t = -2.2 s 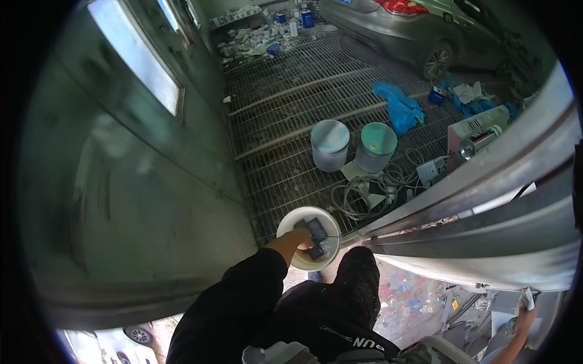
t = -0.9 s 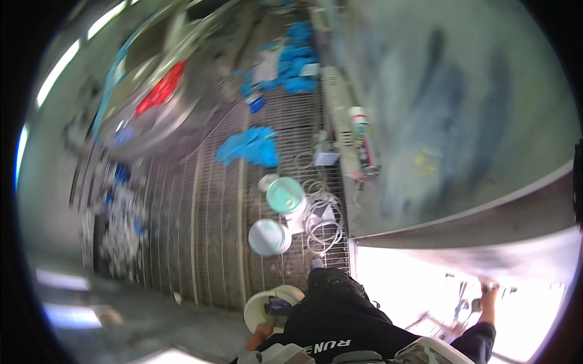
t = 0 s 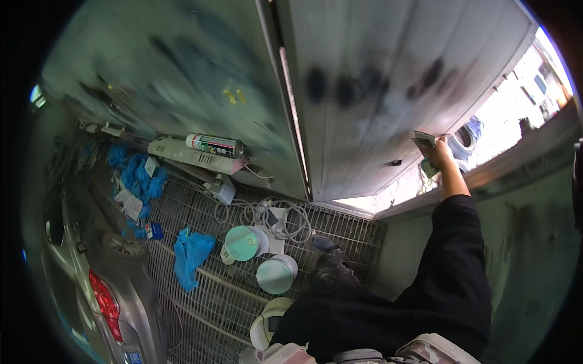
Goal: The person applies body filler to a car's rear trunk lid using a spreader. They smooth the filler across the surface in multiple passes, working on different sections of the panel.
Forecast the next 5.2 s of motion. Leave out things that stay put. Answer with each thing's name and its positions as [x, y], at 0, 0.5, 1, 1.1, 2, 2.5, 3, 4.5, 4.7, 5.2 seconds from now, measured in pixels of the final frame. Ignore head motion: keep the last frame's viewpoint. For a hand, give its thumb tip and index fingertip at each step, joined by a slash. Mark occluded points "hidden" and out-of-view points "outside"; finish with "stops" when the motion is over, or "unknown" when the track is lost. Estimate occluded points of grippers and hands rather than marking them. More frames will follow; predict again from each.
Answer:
white plastic bucket with sanding blocks: [269, 324] [256, 318] [246, 316] [246, 315] [290, 340] [307, 360] outside outside hidden hidden
grey metal booth door: [383, 96] [377, 94] [395, 125] [395, 128] [377, 136] [377, 136] hidden hidden hidden hidden
filler-stained metal spreader: [424, 144] [419, 141] [432, 187] [430, 192] [284, 243] [255, 278] [237, 262] outside outside outside
white and orange carton: [424, 136] [422, 135] [437, 179] [435, 187] [274, 215] [235, 261] [228, 259] outside outside outside
small green patterned packet: [428, 167] [424, 167] [425, 224] [426, 232] [309, 241] [268, 274] hidden outside outside outside
left hand: [271, 330]/[268, 330] [246, 321]/[242, 321] [240, 315]/[235, 314] [245, 315]/[240, 313] [309, 348]/[304, 351] [324, 357]/[326, 358] outside outside unknown
right hand: [421, 147]/[426, 142] [418, 149]/[435, 141] [427, 193]/[437, 192] [428, 204]/[438, 209] [278, 237]/[276, 231] [246, 276]/[244, 268] [237, 267]/[240, 258] outside outside outside

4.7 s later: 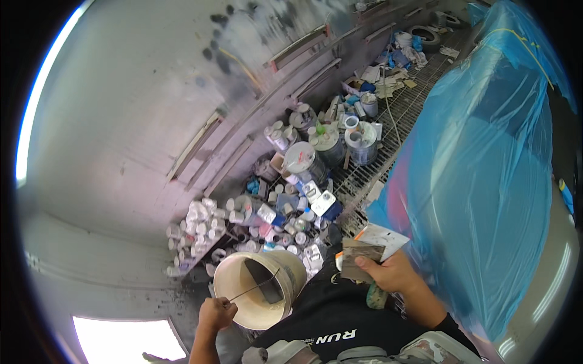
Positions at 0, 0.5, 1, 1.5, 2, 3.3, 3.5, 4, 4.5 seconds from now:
white plastic bucket with sanding blocks: [258, 288] [296, 117] [368, 64] [396, 45] [407, 27] [447, 52] [449, 55] stops
filler-stained metal spreader: [361, 260] [367, 150] [406, 94] [423, 64] [430, 30] [441, 20] [440, 17] [448, 12] [447, 11]
white and orange carton: [381, 239] [383, 153] [420, 94] [433, 66] [437, 27] [452, 10] [452, 7] [457, 10] [448, 14]
small green patterned packet: [376, 296] [364, 178] [399, 106] [415, 69] [425, 28] hidden hidden [445, 10] [433, 9]
left hand: [235, 306]/[229, 308] [261, 128]/[253, 128] [330, 58]/[324, 56] [370, 33]/[367, 30] [392, 22]/[390, 22] [438, 46]/[438, 48] [443, 51]/[444, 53] [452, 28]/[452, 32] [453, 11]/[453, 13]
right hand: [358, 261]/[356, 244] [364, 149]/[369, 149] [402, 93]/[406, 91] [421, 62]/[424, 63] [429, 28]/[432, 31] [442, 19]/[444, 22] [440, 15]/[443, 18] [450, 12]/[452, 16] [448, 12]/[444, 15]

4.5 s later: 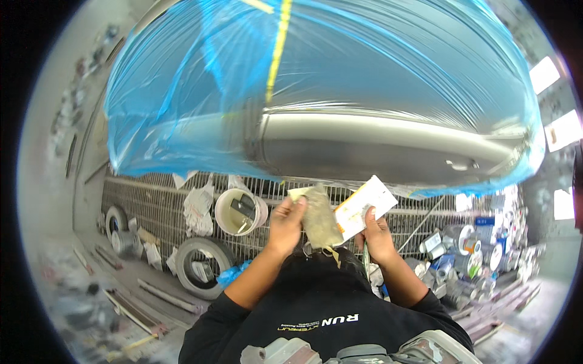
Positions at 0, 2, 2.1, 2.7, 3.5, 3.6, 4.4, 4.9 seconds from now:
filler-stained metal spreader: [319, 217] [293, 223] [293, 222] [319, 209] [322, 201] [322, 200] [313, 196] [312, 196]
filler-stained metal spreader: hidden [306, 222] [306, 222] [335, 205] [329, 211] [327, 212] stops
white and orange carton: [363, 208] [331, 197] stops
small green patterned packet: [366, 257] [339, 213] [340, 213] [340, 211] stops
left hand: [303, 200]/[310, 198] [304, 212]/[296, 215] [305, 212]/[298, 214] [327, 198]/[325, 200] [323, 190]/[332, 191] [322, 189]/[330, 190] [307, 183]/[315, 182] [302, 182]/[315, 183]
right hand: [368, 208]/[352, 221] [348, 208]/[347, 212] [348, 208]/[347, 212] [336, 206]/[336, 205] [328, 209]/[330, 208] [326, 210]/[329, 208] [320, 209]/[322, 207] [323, 206]/[323, 205]

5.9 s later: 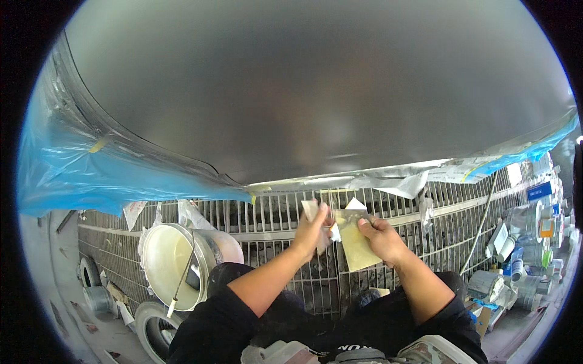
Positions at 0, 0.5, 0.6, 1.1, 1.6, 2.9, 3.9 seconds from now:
filler-stained metal spreader: [316, 226] [349, 251] [349, 264] [319, 227] [327, 253] hidden [333, 247]
filler-stained metal spreader: [357, 239] [390, 227] [357, 234] [363, 257] [370, 252] [365, 246] [383, 246]
left hand: [328, 208]/[322, 207] [355, 234]/[359, 236] [355, 238]/[357, 240] [327, 209]/[327, 208] [344, 239]/[342, 233] [356, 261]/[347, 215] [345, 237]/[344, 235]
right hand: [358, 222]/[351, 229] [391, 203]/[380, 213] [363, 218]/[362, 220] [345, 237]/[347, 250] [352, 227]/[351, 234] [368, 223]/[363, 230] [364, 221]/[361, 228]

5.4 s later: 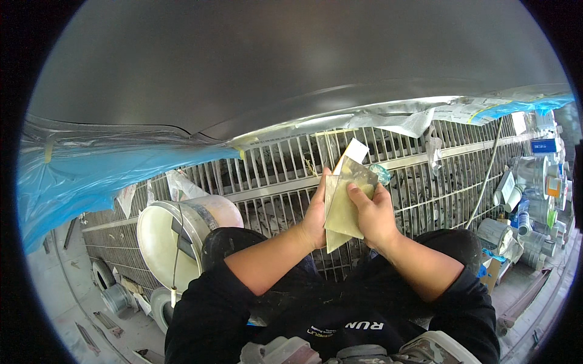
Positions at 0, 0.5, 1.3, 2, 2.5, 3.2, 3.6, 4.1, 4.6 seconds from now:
filler-stained metal spreader: [333, 227] [344, 223] [314, 161] [332, 169] [338, 182] [355, 196] [358, 176] [360, 181] [351, 199]
filler-stained metal spreader: [350, 197] [363, 176] [335, 217] [368, 176] [353, 204] [315, 168] [347, 217] [334, 198] [325, 208]
left hand: [322, 170]/[363, 177] [336, 170]/[370, 180] [297, 149]/[317, 140] [329, 162]/[330, 165] [340, 168]/[346, 174] [309, 154]/[316, 149] [358, 195]/[355, 184] [316, 155]/[360, 166] [305, 157]/[356, 167]
right hand: [351, 185]/[349, 180] [369, 158]/[362, 161] [327, 208]/[326, 197] [371, 164]/[370, 165] [354, 171]/[356, 158] [356, 175]/[364, 170] [358, 163]/[369, 155] [357, 161]/[370, 148] [342, 181]/[353, 166]

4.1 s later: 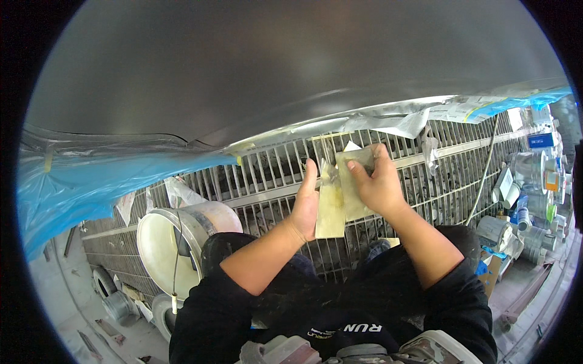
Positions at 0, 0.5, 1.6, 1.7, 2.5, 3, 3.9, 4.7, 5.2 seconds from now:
filler-stained metal spreader: [356, 184] [347, 202] [337, 212] [322, 233] [351, 203] [379, 168] [349, 192] [374, 206] [376, 233]
filler-stained metal spreader: [331, 202] [322, 211] [301, 185] [297, 177] [304, 181] [334, 210] [333, 215] [305, 210] [326, 216]
left hand: [312, 159]/[356, 169] [301, 161]/[352, 170] [264, 150]/[306, 139] [259, 151]/[297, 137] [326, 163]/[305, 143] [336, 176]/[347, 176] [333, 181]/[340, 187] [327, 188]/[325, 184] [335, 182]/[334, 185]
right hand: [353, 164]/[366, 151] [339, 185]/[349, 169] [327, 195]/[336, 183] [318, 210]/[326, 194] [352, 169]/[348, 171] [391, 138]/[388, 136] [352, 173]/[345, 167] [350, 170]/[346, 181] [339, 204]/[343, 184]

